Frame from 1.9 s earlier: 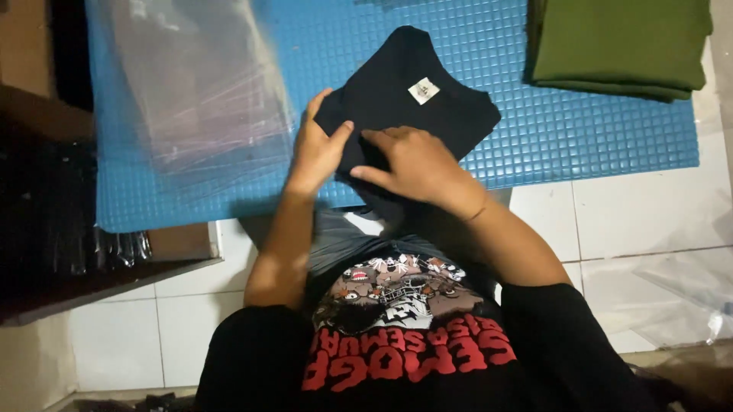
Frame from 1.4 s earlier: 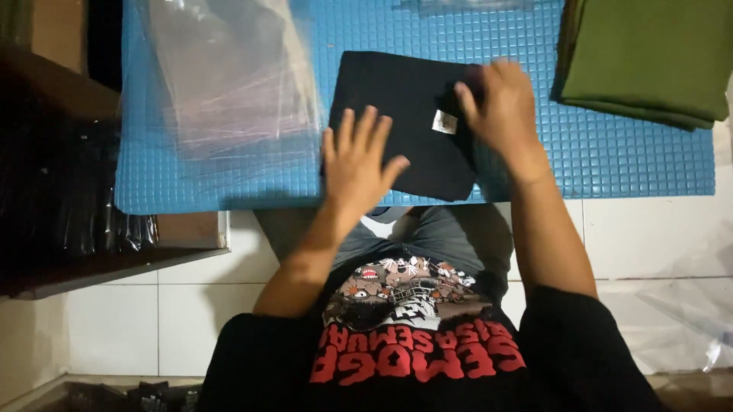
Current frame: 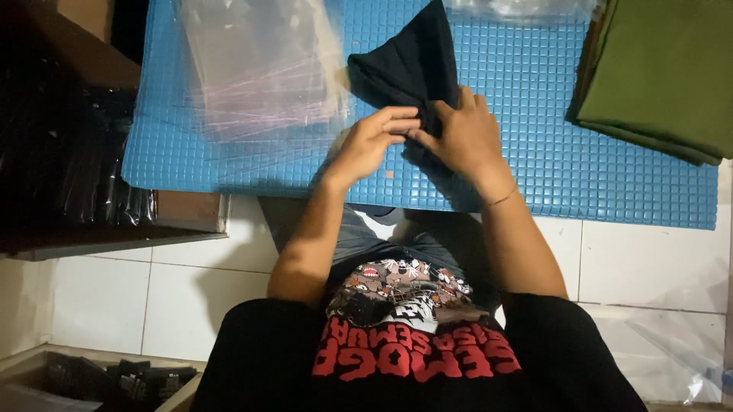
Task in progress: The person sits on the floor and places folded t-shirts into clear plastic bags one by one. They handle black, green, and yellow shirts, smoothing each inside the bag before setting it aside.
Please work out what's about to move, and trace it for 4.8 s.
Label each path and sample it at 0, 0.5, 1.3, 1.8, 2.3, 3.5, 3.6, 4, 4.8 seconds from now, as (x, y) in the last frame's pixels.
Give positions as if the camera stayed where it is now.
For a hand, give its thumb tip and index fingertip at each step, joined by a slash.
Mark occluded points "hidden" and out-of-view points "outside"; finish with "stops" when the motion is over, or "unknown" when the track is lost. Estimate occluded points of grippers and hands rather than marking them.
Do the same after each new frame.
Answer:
black t-shirt: (419, 80) (416, 78) (433, 72) (404, 159) (405, 134) (414, 96) (409, 100) (427, 115) (494, 56)
clear plastic bag: (266, 55) (266, 55) (267, 71) (304, 61) (328, 47) (409, 73) (400, 77) (433, 93) (498, 76)
left hand: (386, 140)/(417, 108) (262, 144)/(259, 118) (317, 147)/(287, 128) (331, 110)/(321, 110) (363, 101)/(362, 96) (439, 151)/(443, 128) (460, 166)/(466, 148) (435, 203)/(394, 109) (485, 254)/(495, 201)
right hand: (414, 136)/(435, 109) (425, 124)/(432, 110) (435, 115)/(440, 111) (445, 188)/(448, 180) (438, 176)/(439, 163) (436, 164)/(440, 156) (437, 156)/(444, 146) (449, 146)/(448, 153) (481, 113)/(486, 112)

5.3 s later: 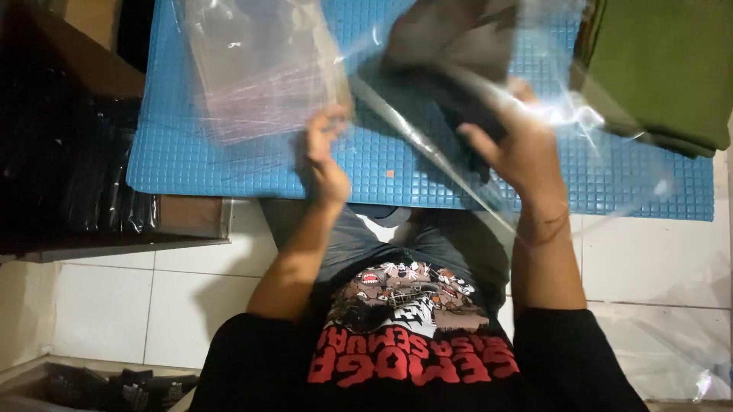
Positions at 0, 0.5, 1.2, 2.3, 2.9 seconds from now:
black t-shirt: (452, 63) (439, 112) (447, 124) (446, 123) (448, 117)
clear plastic bag: (487, 97) (472, 124) (468, 135) (467, 135) (471, 128)
left hand: (307, 160)/(337, 109) (379, 68)/(375, 59) (393, 60)/(386, 56) (406, 80)/(400, 51) (419, 94)/(404, 35)
right hand: (457, 130)/(474, 96) (489, 97)/(479, 84) (420, 132)/(437, 74) (482, 177)/(496, 168) (477, 177)/(472, 140)

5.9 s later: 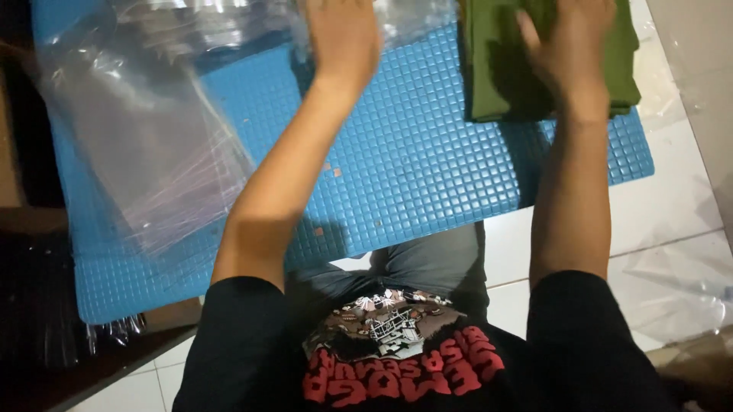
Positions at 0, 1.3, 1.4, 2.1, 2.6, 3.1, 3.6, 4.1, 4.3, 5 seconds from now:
green t-shirt: (547, 48) (355, 182) (327, 192) (340, 165) (329, 163) (320, 161) (325, 157) (325, 159) (322, 159) (380, 139)
clear plastic bag: (149, 143) (149, 143) (149, 143) (149, 143) (149, 143) (149, 143) (149, 143) (170, 190) (168, 201) (185, 198)
left hand: (382, 26)/outside (262, 218)/(282, 203) (251, 229)/(261, 204) (300, 184)/(286, 150) (319, 197)/(282, 180) (325, 197)/(314, 172) (212, 230)/(196, 210) (141, 224)/(152, 219) (131, 230)/(141, 229) (225, 227)/(203, 233)
right hand: (525, 42)/(544, 5) (369, 280)/(359, 244) (376, 229)/(370, 198) (396, 171)/(396, 141) (375, 134)/(402, 125) (336, 188)/(346, 154) (353, 195)/(356, 175) (355, 183)/(361, 176) (356, 181)/(360, 178) (403, 165)/(412, 166)

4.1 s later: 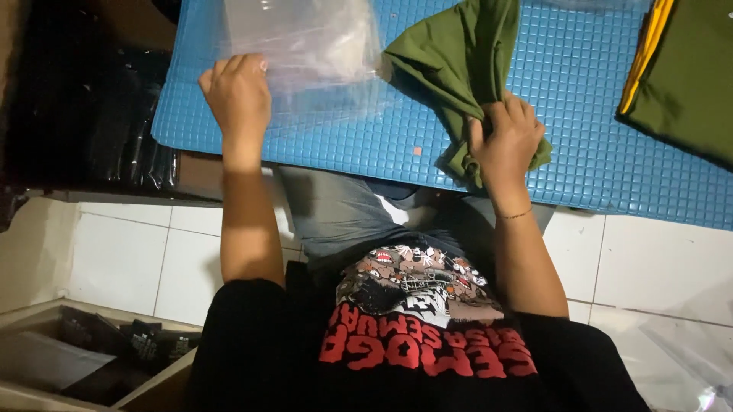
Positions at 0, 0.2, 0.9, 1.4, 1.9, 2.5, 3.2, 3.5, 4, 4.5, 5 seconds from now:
green t-shirt: (467, 80) (467, 78) (528, 84) (515, 95) (479, 152) (460, 146) (479, 111) (465, 103) (495, 92) (495, 89) (518, 69)
clear plastic bag: (300, 46) (306, 50) (320, 57) (341, 59) (375, 60) (419, 55) (451, 58) (458, 66) (513, 68) (486, 66) (521, 73)
left hand: (256, 67)/(267, 68) (261, 61)/(265, 67) (333, 107)/(316, 101) (338, 111)/(340, 111) (373, 114)/(361, 87) (386, 129)/(400, 98) (422, 118)/(433, 95) (457, 135)/(469, 116) (506, 209)/(516, 159) (477, 144)/(498, 113) (503, 190)/(524, 158)
right hand: (474, 121)/(486, 115) (477, 118)/(486, 115) (532, 122)/(539, 127) (536, 136)/(539, 139) (522, 177)/(513, 172) (499, 172)/(501, 169) (500, 153)/(511, 153) (484, 148)/(491, 152) (517, 133)/(514, 135) (533, 118)/(526, 125) (546, 102)/(537, 111)

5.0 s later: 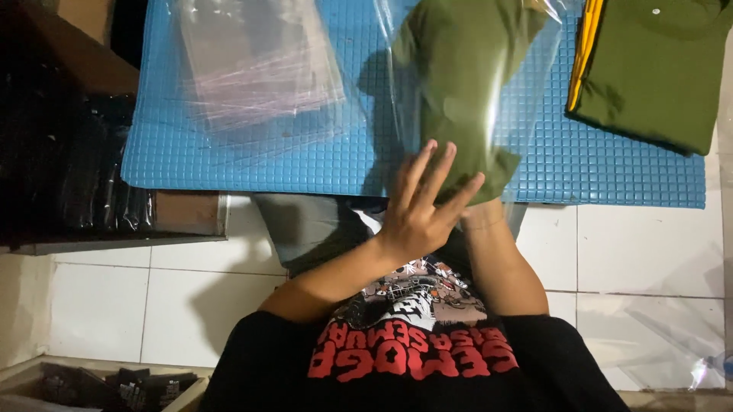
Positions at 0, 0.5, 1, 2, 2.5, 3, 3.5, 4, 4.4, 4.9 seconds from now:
green t-shirt: (467, 86) (503, 71) (432, 113) (446, 105) (441, 102) (447, 104) (449, 103) (444, 103) (447, 102) (451, 102)
clear plastic bag: (467, 92) (503, 93) (461, 131) (468, 118) (459, 115) (462, 117) (466, 115) (456, 118) (457, 115) (466, 117)
left hand: (464, 201)/(478, 170) (440, 255)/(435, 179) (331, 113)/(321, 98) (396, 60)/(391, 45) (393, 59)/(395, 38) (392, 52)/(391, 42) (388, 56)/(391, 38) (379, 57)/(371, 59) (394, 59)/(400, 36) (409, 75)/(411, 35)
right hand: (496, 114)/(491, 122) (507, 90)/(501, 102) (471, 112)/(475, 87) (409, 109)/(411, 64) (409, 106)/(406, 73) (406, 150)/(390, 107) (396, 109)/(394, 53) (395, 145)/(376, 107) (387, 144)/(364, 111) (434, 145)/(450, 82)

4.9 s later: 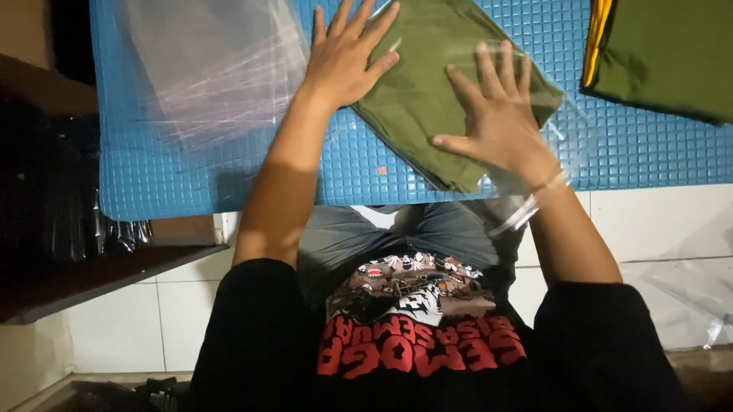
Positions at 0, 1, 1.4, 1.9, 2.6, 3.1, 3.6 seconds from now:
green t-shirt: (449, 86) (454, 84) (448, 65) (447, 72) (436, 87) (414, 103) (408, 124)
clear plastic bag: (467, 103) (471, 96) (468, 75) (469, 82) (454, 105) (421, 124) (413, 141)
left hand: (397, 55)/(395, 6) (406, 86)/(407, 31) (410, 76)/(409, 16) (407, 83)/(406, 18) (442, 175)/(465, 132) (394, 186)/(365, 171) (376, 195)/(347, 168)
right hand: (433, 143)/(446, 64) (424, 96)/(449, 41) (405, 100)/(430, 26) (473, 103)/(498, 46) (604, 100)/(606, 85) (482, 185)/(494, 166) (474, 195)/(479, 201)

